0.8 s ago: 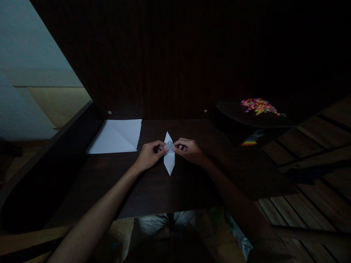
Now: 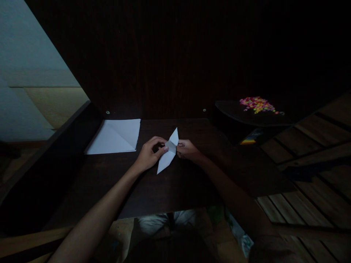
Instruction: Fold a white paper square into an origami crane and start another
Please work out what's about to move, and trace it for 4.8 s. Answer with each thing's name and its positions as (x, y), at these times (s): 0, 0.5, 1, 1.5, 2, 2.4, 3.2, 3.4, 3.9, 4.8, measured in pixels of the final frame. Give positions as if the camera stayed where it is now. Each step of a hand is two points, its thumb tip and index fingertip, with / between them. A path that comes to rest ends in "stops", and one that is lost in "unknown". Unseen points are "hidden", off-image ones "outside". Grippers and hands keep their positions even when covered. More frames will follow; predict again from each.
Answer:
white paper origami crane: (169, 150) (170, 147) (169, 147) (170, 147) (171, 145) (169, 146) (171, 153) (171, 151) (171, 151) (166, 144)
left hand: (168, 148)/(168, 144) (172, 148)/(171, 153) (173, 149)/(172, 153) (173, 149)/(172, 152) (171, 149)/(170, 150) (168, 146)/(167, 145) (168, 146)/(167, 146) (167, 146)/(166, 146) (167, 146)/(166, 146) (162, 138)/(157, 140)
right hand: (170, 146)/(171, 149) (172, 141)/(174, 144) (173, 144)/(173, 146) (174, 143)/(173, 144) (172, 143)/(173, 144) (178, 134)/(179, 135) (172, 145)/(172, 148) (172, 144)/(172, 147) (173, 144)/(172, 146) (170, 147)/(171, 136)

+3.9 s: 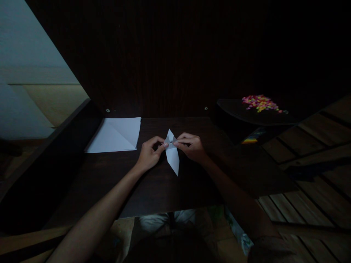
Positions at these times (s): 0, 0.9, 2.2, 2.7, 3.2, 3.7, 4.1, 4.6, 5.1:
white paper origami crane: (172, 150) (167, 143) (169, 144) (169, 143) (170, 142) (170, 142) (171, 140) (171, 138) (170, 142)
left hand: (168, 144)/(167, 145) (163, 137)/(158, 139) (172, 145)/(167, 146) (166, 142)/(165, 139) (168, 142)/(167, 140) (171, 141)/(169, 146) (176, 152)/(172, 143) (173, 149)/(167, 138) (167, 141)/(164, 132)
right hand: (174, 143)/(173, 145) (171, 146)/(172, 135) (168, 152)/(174, 153) (170, 145)/(175, 149) (172, 144)/(174, 146) (174, 141)/(174, 143) (175, 140)/(174, 141) (175, 139)/(175, 135) (174, 143)/(177, 134)

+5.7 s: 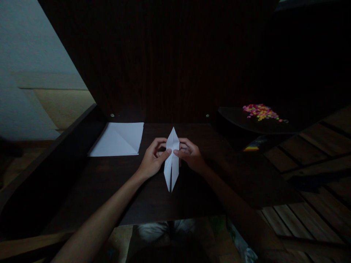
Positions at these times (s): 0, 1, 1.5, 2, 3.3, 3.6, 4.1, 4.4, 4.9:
white paper origami crane: (172, 157) (173, 155) (172, 153) (169, 151) (171, 150) (171, 151) stops
left hand: (173, 150)/(169, 143) (171, 153)/(171, 153) (172, 151)/(168, 148) (168, 147)/(158, 139) (170, 148)/(167, 139) (170, 148)/(165, 138) (170, 157)/(171, 144) (169, 155)/(171, 143) (173, 153)/(170, 144)
right hand: (175, 151)/(174, 143) (178, 153)/(172, 152) (175, 154)/(174, 142) (173, 154)/(173, 147) (173, 150)/(175, 137) (174, 150)/(179, 142) (177, 152)/(175, 147) stops

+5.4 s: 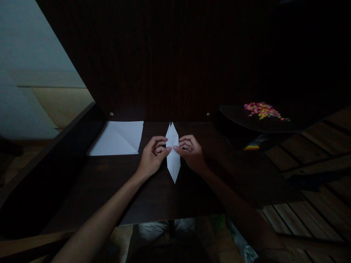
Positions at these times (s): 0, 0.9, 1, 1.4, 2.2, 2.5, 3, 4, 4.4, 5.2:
white paper origami crane: (173, 152) (176, 156) (176, 154) (174, 143) (174, 139) (173, 140) (172, 141) (174, 147) (174, 148) (172, 150)
left hand: (172, 149)/(167, 140) (173, 151)/(173, 152) (172, 149)/(170, 155) (167, 144)/(168, 144) (174, 153)/(174, 148) (171, 151)/(171, 147) (170, 151)/(166, 138) (172, 154)/(169, 145) (171, 150)/(171, 148) (175, 154)/(173, 150)
right hand: (174, 149)/(180, 141) (176, 158)/(170, 148) (178, 160)/(172, 147) (178, 146)/(179, 149) (174, 151)/(174, 150) (175, 149)/(176, 149) (174, 149)/(180, 139) (176, 152)/(179, 146) stops

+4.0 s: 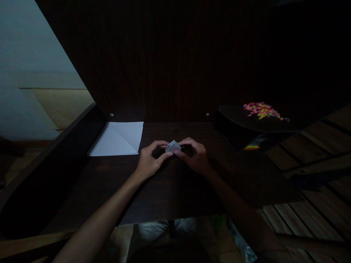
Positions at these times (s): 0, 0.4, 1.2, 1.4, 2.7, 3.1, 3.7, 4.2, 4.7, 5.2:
left hand: (172, 154)/(168, 145) (171, 150)/(170, 148) (174, 154)/(173, 150) (173, 150)/(171, 150) (169, 148)/(164, 141) (169, 149)/(162, 141) (171, 152)/(160, 143) (169, 148)/(162, 141) (168, 147)/(166, 147) (171, 150)/(170, 147)
right hand: (175, 152)/(178, 146) (174, 154)/(178, 145) (175, 153)/(177, 146) (174, 153)/(177, 146) (170, 157)/(177, 143) (171, 154)/(175, 144) (172, 154)/(178, 145) (171, 154)/(175, 144) (173, 155)/(174, 146) (175, 153)/(175, 150)

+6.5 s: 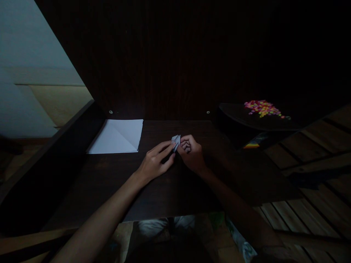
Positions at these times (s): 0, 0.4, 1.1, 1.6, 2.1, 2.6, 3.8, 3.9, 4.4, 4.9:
left hand: (173, 156)/(179, 145) (168, 148)/(173, 143) (165, 142)/(167, 139) (167, 146)/(171, 143) (170, 146)/(172, 141) (171, 147)/(172, 141) unknown
right hand: (176, 145)/(180, 144) (177, 146)/(174, 148) (180, 146)/(180, 149) (177, 144)/(180, 149) (175, 148)/(175, 153) (176, 146)/(177, 152) (176, 143)/(175, 149) (176, 143)/(175, 147) (176, 144)/(177, 148) (176, 143)/(182, 145)

